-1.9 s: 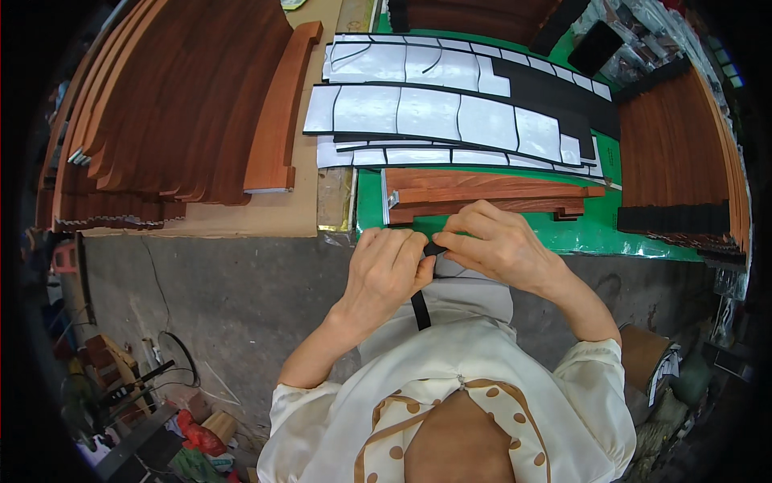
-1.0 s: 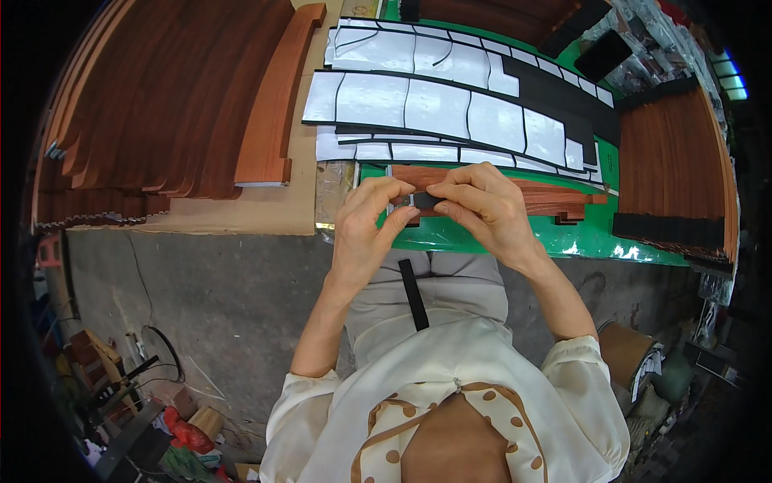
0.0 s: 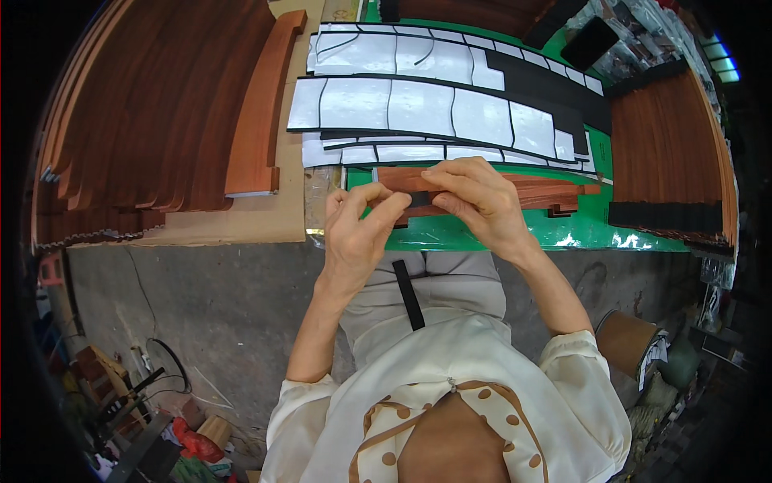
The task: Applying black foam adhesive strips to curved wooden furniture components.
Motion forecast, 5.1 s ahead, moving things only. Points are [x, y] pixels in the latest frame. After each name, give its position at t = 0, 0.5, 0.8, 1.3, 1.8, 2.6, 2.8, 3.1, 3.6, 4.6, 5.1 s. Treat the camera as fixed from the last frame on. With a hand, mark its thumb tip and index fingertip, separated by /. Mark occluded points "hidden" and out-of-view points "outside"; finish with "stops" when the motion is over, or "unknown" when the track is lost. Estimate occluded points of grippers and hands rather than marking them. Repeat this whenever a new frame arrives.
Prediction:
curved reddish wooden piece: [497, 193] [516, 190] [527, 195] [527, 195] [527, 195] [527, 195] [518, 199] [513, 202] stops
short black foam strip: [417, 199] [431, 194] hidden hidden hidden [443, 204] [382, 202] [383, 198] [385, 199] [387, 201] [403, 199]
short black foam strip: hidden hidden hidden [551, 131] [572, 122] [612, 192] [599, 197] [579, 197] stops
left hand: [394, 212]/[400, 196] [391, 212]/[397, 198] [473, 168]/[488, 149] [520, 164]/[533, 151] [550, 137]/[550, 128] [591, 203]/[600, 162] [548, 199]/[558, 180] [558, 201]/[561, 185] [562, 199]/[561, 186] [564, 201]/[564, 186] [567, 198]/[570, 186]
right hand: [434, 205]/[426, 184] [448, 209]/[442, 185] [579, 133]/[578, 123] [555, 138]/[556, 136] [580, 126]/[575, 118] [613, 202]/[616, 187] [601, 205]/[603, 191] [586, 205]/[586, 192] [582, 201]/[581, 189] [580, 200]/[578, 187] [585, 202]/[586, 185]

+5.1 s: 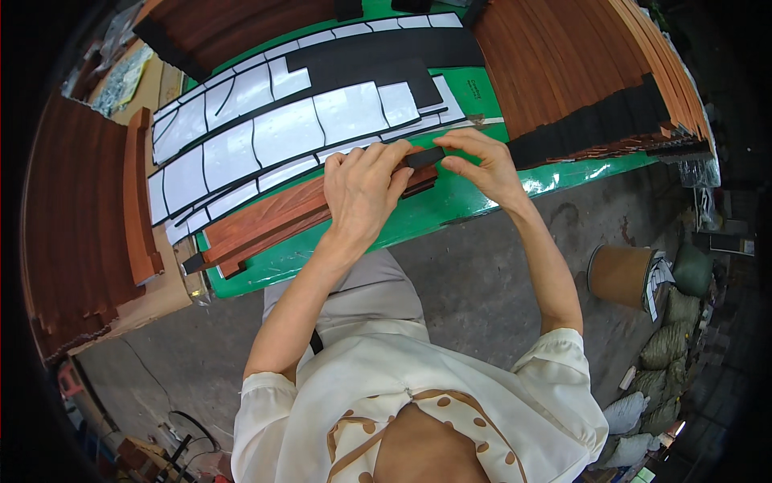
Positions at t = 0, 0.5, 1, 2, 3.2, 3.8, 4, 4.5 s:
curved reddish wooden piece: [318, 213] [323, 211] [316, 207] [342, 197] [299, 201] stops
curved reddish wooden piece: [137, 198] [137, 198] [137, 198] [133, 206] [288, 216] [288, 204] stops
left hand: [408, 171]/[404, 156] [418, 179]/[423, 162] [210, 267]/[208, 259] [164, 272]/[141, 261] [207, 288]/[182, 296] [199, 237]/[186, 194] [240, 151]/[244, 124] [287, 131]/[286, 102]
right hand: [445, 163]/[439, 142] [445, 153]/[440, 142] [466, 138]/[452, 139] [460, 151]/[461, 133] [357, 179]/[332, 155] [356, 142]/[339, 117] [319, 77]/[313, 68] [320, 70]/[320, 67]

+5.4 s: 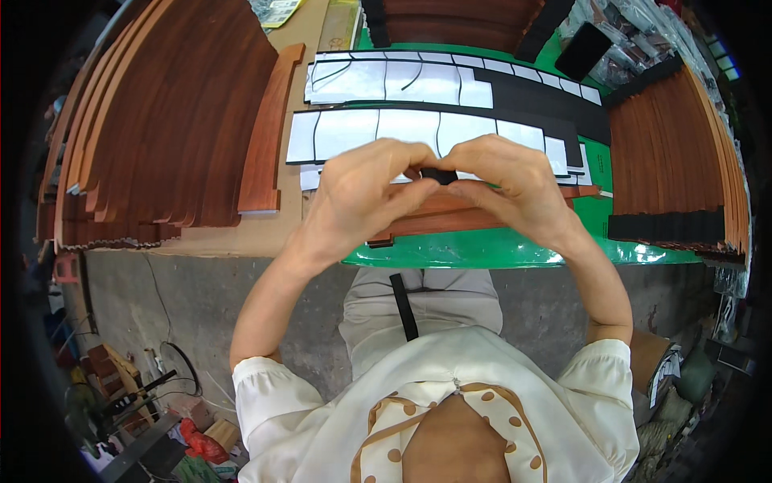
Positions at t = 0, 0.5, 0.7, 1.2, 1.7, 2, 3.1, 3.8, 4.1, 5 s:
curved reddish wooden piece: [482, 202] [484, 203] [484, 202] [481, 204] [480, 206] [482, 204] [504, 210] [504, 210] [504, 210] [488, 214]
short black foam strip: [438, 176] [397, 211] [392, 212] [391, 212] [390, 214] [399, 211] hidden hidden hidden [368, 215]
short black foam strip: hidden hidden hidden hidden hidden hidden [544, 137] [578, 121] [596, 150] [578, 207]
left hand: [423, 186]/[425, 157] [383, 229]/[373, 199] [384, 224]/[377, 201] [385, 223]/[380, 204] [386, 225]/[379, 205] [384, 224]/[385, 206] [508, 180]/[525, 169] [559, 121]/[553, 118] [588, 145]/[582, 141] [536, 211]/[541, 196]
right hand: [456, 191]/[444, 165] [410, 221]/[404, 201] [407, 222]/[399, 202] [408, 220]/[399, 202] [407, 220]/[400, 203] [420, 219]/[414, 203] [551, 145]/[551, 142] [587, 125]/[583, 116] [604, 160]/[608, 151] [584, 215]/[585, 200]

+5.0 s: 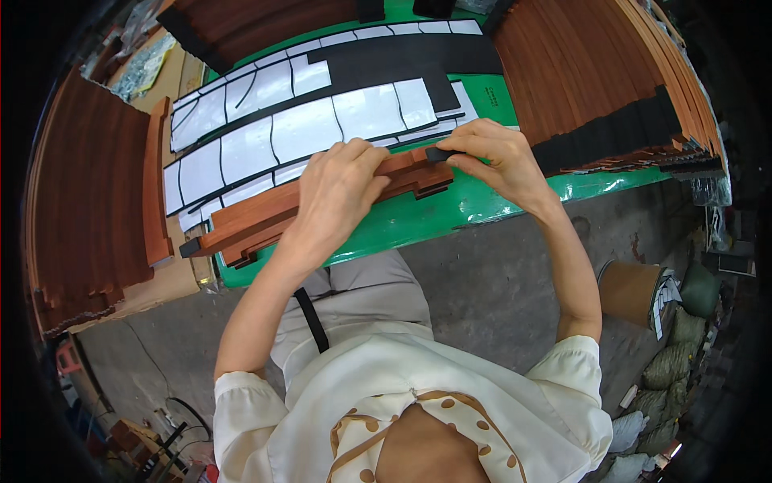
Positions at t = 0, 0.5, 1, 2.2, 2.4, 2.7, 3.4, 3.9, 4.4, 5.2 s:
curved reddish wooden piece: [153, 184] [153, 184] [153, 184] [153, 184] [153, 184] [153, 184] [153, 184] [153, 184] [147, 171] [237, 174]
short black foam strip: [189, 248] [190, 248] [189, 250] [192, 251] [190, 252] [190, 250] [212, 249] hidden hidden hidden
left hand: [382, 179]/[382, 160] [408, 169]/[403, 153] [408, 169]/[403, 153] [414, 168]/[409, 154] [412, 166]/[410, 151] [409, 174]/[419, 157] [185, 262]/[193, 249] [217, 261]/[197, 247] [161, 254]/[149, 235] [174, 282]/[143, 282]
right hand: [453, 162]/[445, 143] [441, 160]/[432, 144] [440, 158]/[431, 145] [443, 161]/[434, 144] [459, 140]/[452, 123] [431, 146]/[431, 129] [473, 148]/[465, 143] [484, 163]/[485, 147] [498, 152]/[499, 138] [344, 171]/[317, 147]

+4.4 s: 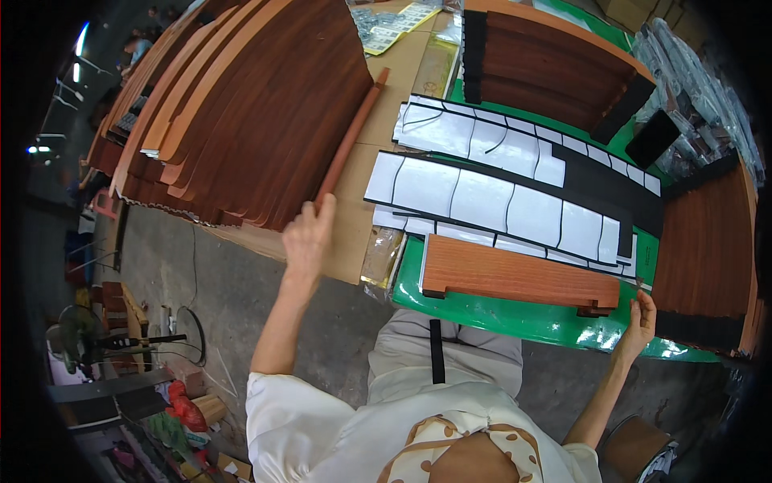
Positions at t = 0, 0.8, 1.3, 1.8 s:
curved reddish wooden piece: [351, 135] [510, 237] [542, 276] [528, 285]
left hand: [322, 220]/[323, 196] [387, 285]/[366, 271] [450, 280]/[455, 264] [473, 208]/[485, 183]
right hand: [636, 303]/[641, 292] [584, 288]/[594, 272] [573, 292]/[580, 273] [583, 188]/[578, 174]

